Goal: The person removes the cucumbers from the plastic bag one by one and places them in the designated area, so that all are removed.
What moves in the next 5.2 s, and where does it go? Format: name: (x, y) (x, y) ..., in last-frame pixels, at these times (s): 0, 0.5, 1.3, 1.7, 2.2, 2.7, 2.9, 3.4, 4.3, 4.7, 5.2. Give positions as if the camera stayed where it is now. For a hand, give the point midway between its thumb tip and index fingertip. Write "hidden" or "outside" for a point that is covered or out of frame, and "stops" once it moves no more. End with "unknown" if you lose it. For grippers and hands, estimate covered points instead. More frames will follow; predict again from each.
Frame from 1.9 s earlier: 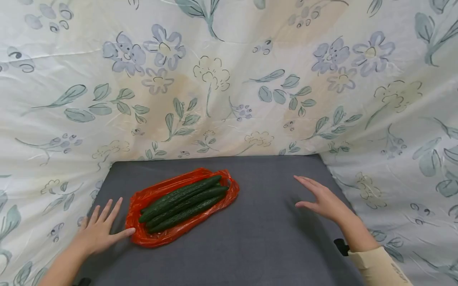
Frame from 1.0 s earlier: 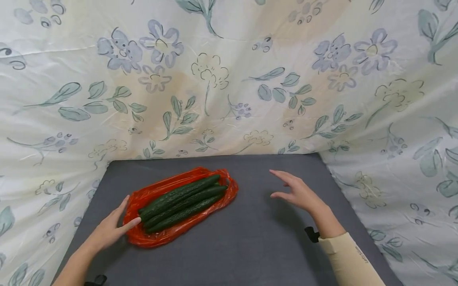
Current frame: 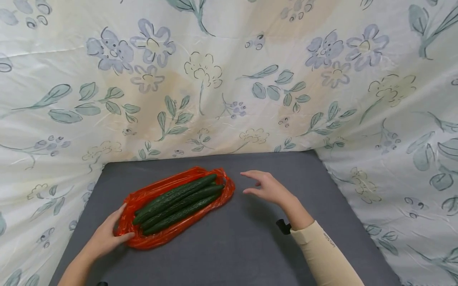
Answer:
slender dark green cucumber: (183, 188) (183, 188) (183, 188) (183, 188) (183, 188) (183, 188) (183, 188) (183, 188) (198, 180) (210, 175) (220, 168)
right hand: (244, 185) (231, 184) (214, 182) (201, 186) (195, 185) (186, 191) (183, 193) (182, 194) (200, 182) (215, 175) (236, 168)

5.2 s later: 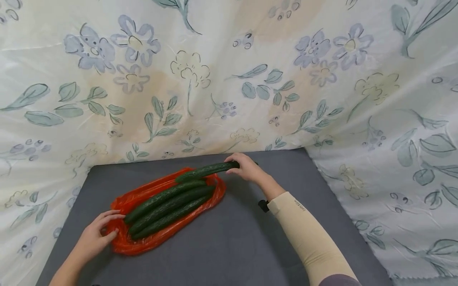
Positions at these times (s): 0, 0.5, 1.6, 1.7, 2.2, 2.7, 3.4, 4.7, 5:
slender dark green cucumber: (210, 169) (233, 163) (260, 162) stops
right hand: (226, 168) (246, 164) (268, 164) (268, 164) (267, 166) (262, 164) (255, 159) (233, 160) (225, 163)

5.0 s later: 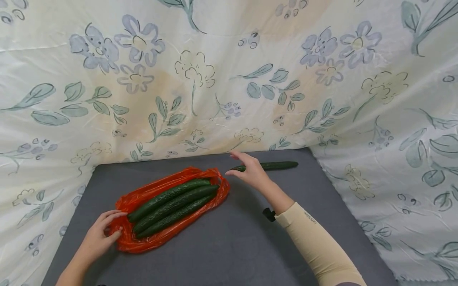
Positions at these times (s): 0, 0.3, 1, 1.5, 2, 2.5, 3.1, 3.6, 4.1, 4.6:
long dark green cucumber: (176, 204) (176, 204) (176, 204) (176, 204) (176, 204) (176, 205) (176, 204) (172, 197) (180, 184) (199, 171)
right hand: (229, 163) (220, 167) (198, 181) (189, 192) (187, 199) (186, 200) (184, 200) (182, 192) (191, 181) (210, 170)

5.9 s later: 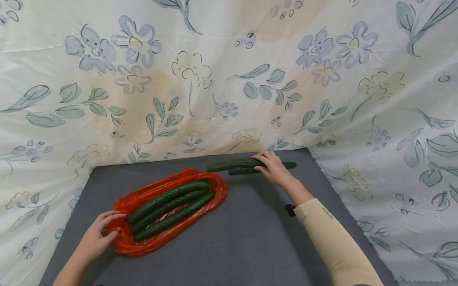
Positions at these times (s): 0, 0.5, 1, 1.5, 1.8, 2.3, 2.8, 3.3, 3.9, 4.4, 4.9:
long dark green cucumber: (247, 163) (263, 165) (267, 171) stops
right hand: (255, 163) (270, 166) (274, 172) (273, 173) (272, 174) (271, 172) (264, 167) (252, 163) (234, 163) (216, 167) (199, 172)

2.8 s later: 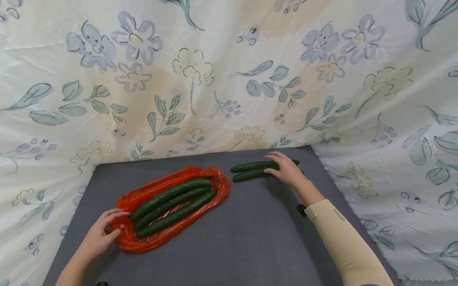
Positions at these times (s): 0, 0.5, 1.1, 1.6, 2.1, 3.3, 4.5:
right hand: (267, 165) (254, 162) (236, 162) (218, 165) (201, 170) (180, 188) (183, 185)

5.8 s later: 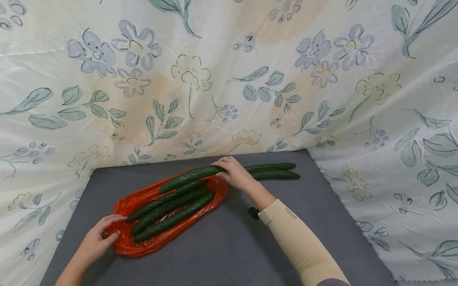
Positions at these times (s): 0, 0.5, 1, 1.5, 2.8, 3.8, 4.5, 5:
thick curved green cucumber: (198, 173) (221, 167) (242, 168) (261, 171) (270, 182) stops
right hand: (216, 171) (236, 167) (255, 168) (271, 174) (281, 182) (262, 173) (247, 172) (234, 173)

